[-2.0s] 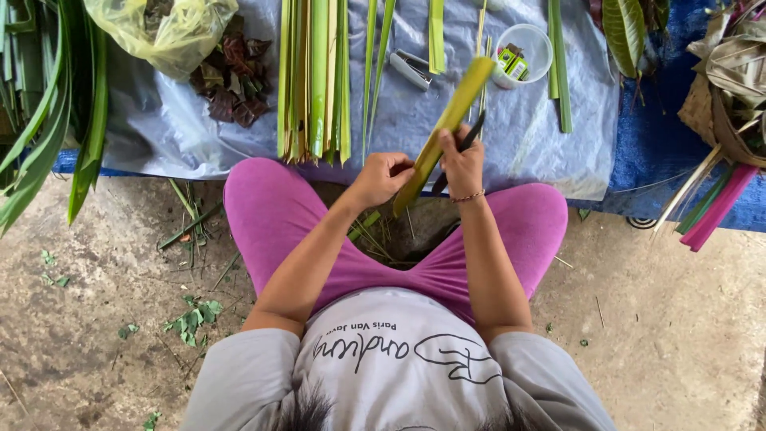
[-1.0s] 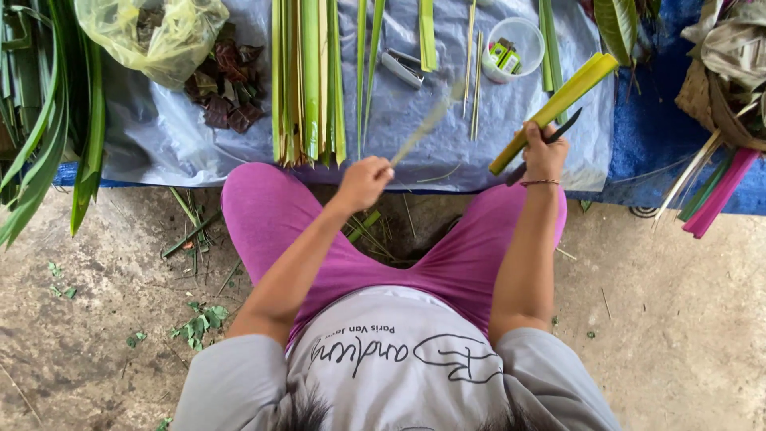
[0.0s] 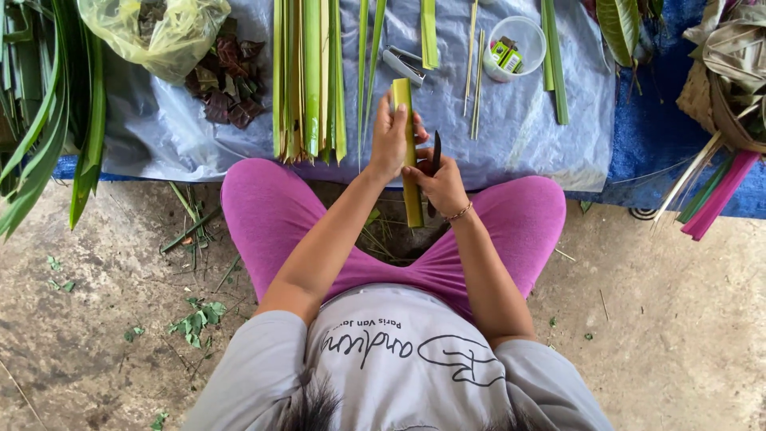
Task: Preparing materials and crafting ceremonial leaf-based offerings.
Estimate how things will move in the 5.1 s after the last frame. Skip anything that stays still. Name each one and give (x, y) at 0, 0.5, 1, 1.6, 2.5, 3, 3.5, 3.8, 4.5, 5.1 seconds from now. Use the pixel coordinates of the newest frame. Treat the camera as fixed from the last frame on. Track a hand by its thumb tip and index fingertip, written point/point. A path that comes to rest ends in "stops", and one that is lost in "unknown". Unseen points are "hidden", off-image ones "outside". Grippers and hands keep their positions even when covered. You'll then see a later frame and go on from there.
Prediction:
black knife: (434, 162) (436, 168) (450, 174) (464, 132) (486, 122) (483, 113) (445, 132) (420, 144) (421, 148) (443, 150)
yellow-green palm leaf strip: (407, 153) (398, 142) (398, 138) (422, 147) (436, 144) (432, 140) (401, 102) (396, 100) (402, 105) (417, 165)
left hand: (403, 104)/(402, 92) (388, 91)/(381, 61) (396, 109)/(390, 73) (419, 128)/(427, 106) (429, 169)/(433, 167) (424, 174)/(425, 168) (411, 141)/(410, 136) (411, 140)/(410, 135) (410, 142)/(412, 136) (405, 196)/(408, 188)
right hand: (404, 166)/(406, 161) (408, 172)/(412, 156) (419, 170)/(416, 163) (427, 131)/(434, 128) (452, 115)/(452, 115) (449, 107)/(450, 107) (452, 136)/(433, 128) (423, 153)/(421, 129) (422, 158)/(422, 136) (489, 107)/(489, 84)

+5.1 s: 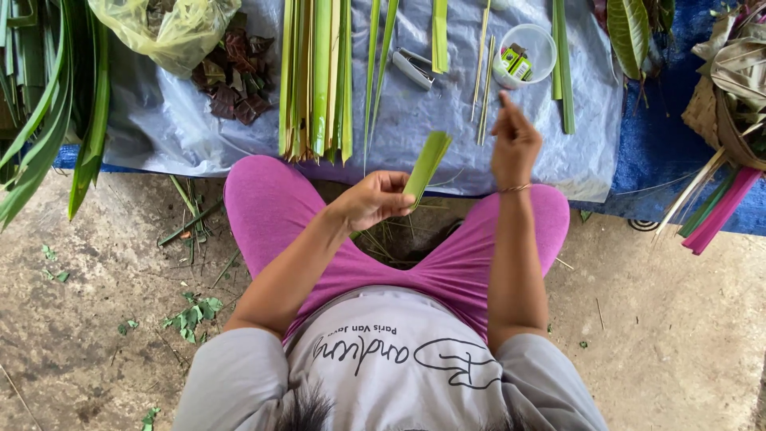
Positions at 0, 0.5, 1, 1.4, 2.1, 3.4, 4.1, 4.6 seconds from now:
black knife: (451, 154) (468, 156) (474, 144) (470, 148) (455, 180) hidden (447, 155) (493, 26)
yellow-green palm leaf strip: (425, 168) (421, 169) (426, 139) (423, 144) (419, 139) (420, 137) (419, 137) (468, 21)
left hand: (411, 198)/(414, 191) (409, 200)/(414, 186) (404, 151)/(411, 135) (401, 148)/(407, 144) (397, 145)/(402, 141) (394, 148)/(399, 134) (383, 148)/(416, 120) (390, 137)/(403, 117)
right hand: (499, 113)/(500, 91) (448, 140)/(440, 144) (458, 124)/(452, 123) (455, 130)/(452, 124) (422, 165)/(418, 147) (501, 126)/(491, 135) (425, 142)/(425, 141) (471, 24)/(476, 25)

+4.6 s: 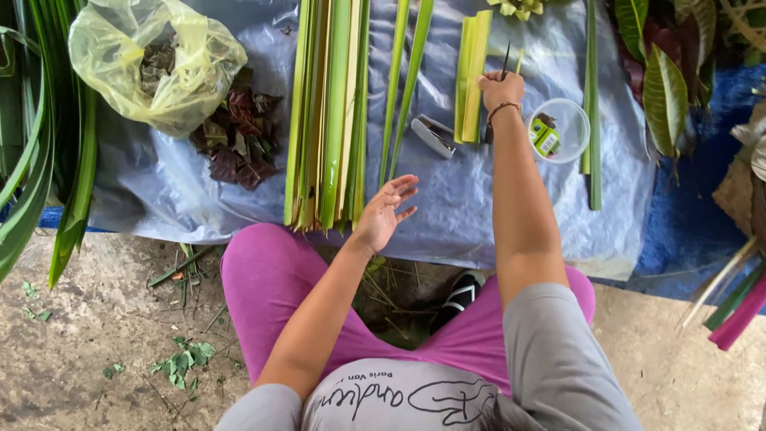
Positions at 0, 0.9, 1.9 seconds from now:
black knife: (500, 81) hidden (541, 178)
yellow-green palm leaf strip: (476, 77) (456, 84) (456, 84)
long narrow green leaf strips: (405, 86) (395, 106) (416, 265)
left hand: (397, 198)/(411, 177) (375, 190)/(371, 166) (423, 205)/(437, 214)
right hand: (478, 78)/(483, 79) (398, 108)/(404, 106) (532, 149)/(517, 153)

